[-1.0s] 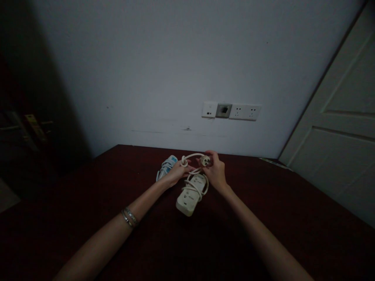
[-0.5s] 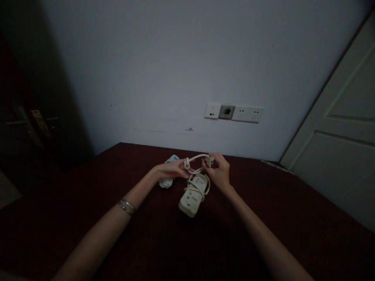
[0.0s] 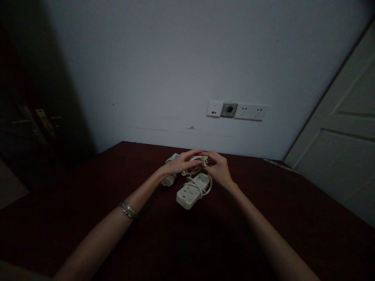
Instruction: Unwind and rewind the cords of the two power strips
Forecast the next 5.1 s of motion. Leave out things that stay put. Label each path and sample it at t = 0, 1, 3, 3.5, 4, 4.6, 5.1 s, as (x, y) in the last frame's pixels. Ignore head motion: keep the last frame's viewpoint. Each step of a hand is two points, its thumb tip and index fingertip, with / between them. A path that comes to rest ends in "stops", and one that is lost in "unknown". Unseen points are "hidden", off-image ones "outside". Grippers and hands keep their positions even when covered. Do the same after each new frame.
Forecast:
cream-white power strip with cord: (193, 190) (197, 191) (197, 194) (197, 187) (194, 168) stops
left hand: (201, 162)/(206, 153) (184, 152)/(187, 156) unknown
right hand: (200, 163)/(200, 156) (196, 167)/(198, 164) (197, 171)/(205, 184) (205, 166)/(204, 170) (208, 162)/(204, 157) (203, 164)/(198, 158) (204, 164)/(198, 159)

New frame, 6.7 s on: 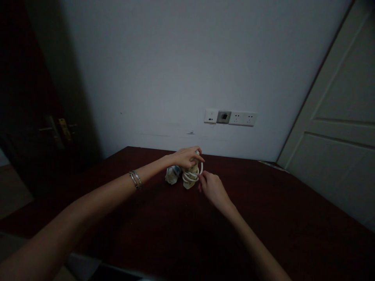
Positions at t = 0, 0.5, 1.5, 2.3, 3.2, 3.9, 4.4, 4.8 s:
cream-white power strip with cord: (190, 175) (189, 176) (188, 166) (188, 166) (197, 163) (200, 158) (197, 158) (201, 157)
left hand: (195, 162)/(204, 162) (196, 162)/(206, 163) (191, 172)/(186, 157) (195, 173)/(192, 149) (194, 159)/(188, 148) (188, 155)/(183, 151) (179, 163)/(173, 158) (180, 167)/(174, 162)
right hand: (200, 174)/(199, 181) (196, 175)/(201, 179) (196, 172)/(203, 176) (199, 173)/(203, 179) (222, 163)/(214, 165) (209, 172)/(208, 172) (209, 170)/(208, 170) (209, 168)/(209, 168)

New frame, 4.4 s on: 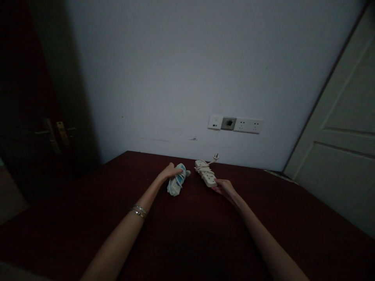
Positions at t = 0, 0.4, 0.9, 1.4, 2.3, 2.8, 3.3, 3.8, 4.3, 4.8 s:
cream-white power strip with cord: (206, 173) (211, 171) (209, 169) (212, 166) stops
white power strip with blue sockets and cord: (177, 180) (178, 179) (178, 178) (181, 174) (202, 165) (200, 166) (197, 164) (200, 171) (199, 168) (193, 153)
left hand: (182, 172)/(175, 166) (183, 176)/(176, 170) (183, 176)/(178, 172) (184, 171)/(183, 172) (195, 171)/(199, 162) (195, 174)/(200, 164) (196, 171)/(198, 162) (197, 178)/(202, 164) (196, 173)/(200, 161) (193, 151)/(188, 146)
right hand: (214, 180)/(212, 181) (214, 178)/(213, 178) (214, 174)/(212, 177) (216, 165)/(213, 165) (202, 159)/(201, 154) (204, 157)/(204, 157) (208, 155)/(205, 155) (220, 154)/(216, 157) (210, 161)/(207, 167) (196, 165)/(197, 168)

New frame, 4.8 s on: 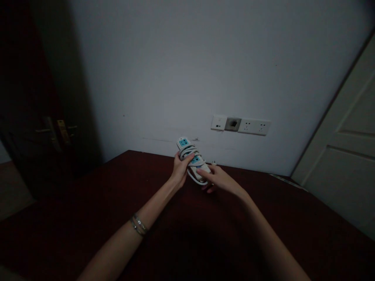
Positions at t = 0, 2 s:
white power strip with blue sockets and cord: (193, 160) (251, 164)
left hand: (195, 154)/(189, 148) (130, 145)/(132, 144)

